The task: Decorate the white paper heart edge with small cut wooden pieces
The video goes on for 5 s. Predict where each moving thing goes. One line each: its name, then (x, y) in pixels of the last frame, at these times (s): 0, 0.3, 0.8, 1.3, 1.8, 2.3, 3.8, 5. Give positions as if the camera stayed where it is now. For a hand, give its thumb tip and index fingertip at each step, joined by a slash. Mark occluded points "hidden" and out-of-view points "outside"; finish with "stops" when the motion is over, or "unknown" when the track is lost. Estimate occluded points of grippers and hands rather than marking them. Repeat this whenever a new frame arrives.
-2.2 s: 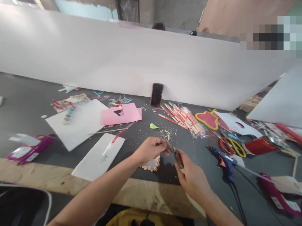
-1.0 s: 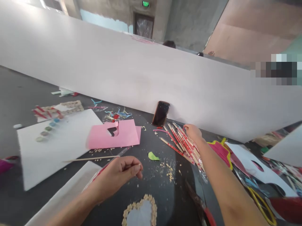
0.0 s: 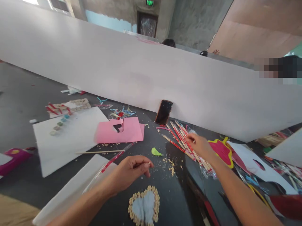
red-handled pruning shears: (202, 200) (202, 200) (198, 196) (205, 203) (194, 217) (183, 212) (182, 216) (182, 221)
short wooden stick stub: (152, 165) (156, 176) (159, 202) (166, 218) (171, 214) (167, 204) (169, 210) (169, 212)
left hand: (150, 163)/(152, 171) (156, 180)/(159, 180) (161, 206)/(160, 207) (168, 225)/outside (174, 220)/(171, 221) (170, 208)/(168, 212) (170, 219)/(172, 219) (169, 217)/(170, 224)
right hand: (187, 139)/(185, 140) (178, 166)/(174, 168) (203, 213)/(203, 214) (213, 223)/(209, 221) outside outside outside/(188, 218) outside/(189, 213)

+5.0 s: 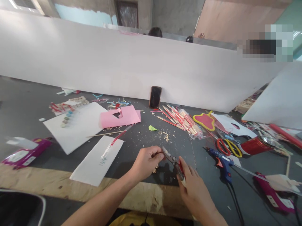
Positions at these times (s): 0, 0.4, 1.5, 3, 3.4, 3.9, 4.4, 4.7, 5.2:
red-handled pruning shears: (176, 166) (176, 166) (176, 165) (195, 154) (194, 155) stops
short wooden stick stub: (163, 153) (163, 154) (164, 154) (149, 131) hidden hidden hidden hidden hidden
left hand: (163, 154)/(164, 159) (165, 154)/(166, 163) (165, 154)/(168, 162) (149, 132)/(151, 134) (139, 126)/(141, 122) (150, 147)/(154, 141) (118, 170)/(122, 160) (121, 172)/(126, 162) (124, 174)/(126, 161)
right hand: (183, 178)/(179, 157) (182, 179)/(178, 157) (180, 177)/(178, 155) (197, 162)/(199, 151) (181, 150)/(178, 144) (173, 150)/(171, 151) (222, 208)/(219, 204) outside/(227, 225) (189, 184)/(186, 180)

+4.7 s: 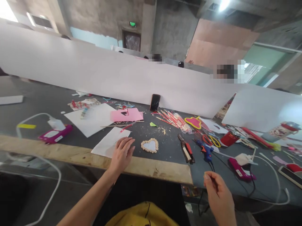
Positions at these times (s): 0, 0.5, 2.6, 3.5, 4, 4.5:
blue hot glue gun: (206, 148) (206, 148) (206, 147) (198, 149) (190, 150) (187, 147)
left hand: (133, 146)/(136, 139) (134, 148)/(136, 140) (134, 149)/(136, 141) (167, 135)/(167, 136) (158, 136)/(157, 139) (158, 143)/(157, 146)
right hand: (204, 173)/(203, 174) (180, 152)/(178, 153) (198, 152)/(199, 151) (192, 151)/(190, 151) (185, 157)/(183, 160) (184, 153)/(183, 151)

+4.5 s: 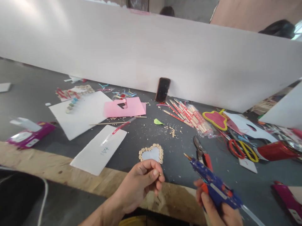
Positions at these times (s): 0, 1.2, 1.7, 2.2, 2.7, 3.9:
red-handled pruning shears: (201, 152) (202, 152) (211, 164) (186, 189) (186, 187) (191, 186)
blue hot glue gun: (215, 185) (216, 151) stops
small cut wooden piece: (159, 174) (147, 179) (153, 176) (164, 175) (162, 175) (166, 177)
left hand: (161, 170)/(159, 174) (149, 174)/(148, 179) (153, 173)/(153, 176) (166, 172)/(164, 175) (166, 174)/(164, 178) (168, 173)/(164, 183)
right hand: (207, 189)/(205, 180) (203, 159)/(204, 162) (211, 174)/(207, 170) (197, 206)/(187, 192) (197, 203)/(189, 193) (200, 196)/(202, 198)

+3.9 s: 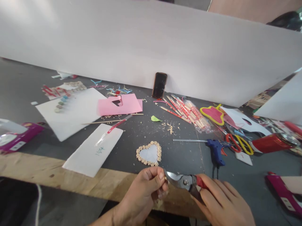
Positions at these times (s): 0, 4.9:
red-handled pruning shears: (190, 183) (243, 178)
small cut wooden piece: (165, 176) (155, 162)
left hand: (167, 172)/(162, 182) (156, 164)/(155, 163)

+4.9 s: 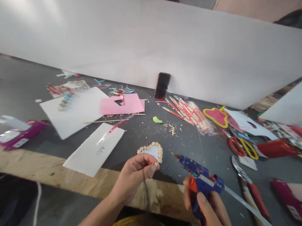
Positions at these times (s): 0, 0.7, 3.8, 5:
blue hot glue gun: hidden (213, 173) (210, 161) (210, 161)
red and yellow scissors: (239, 144) (239, 144) (180, 195) hidden
left hand: (157, 166)/(156, 165) (157, 168)/(155, 167) (159, 172)/(157, 167) (156, 133)/(160, 135)

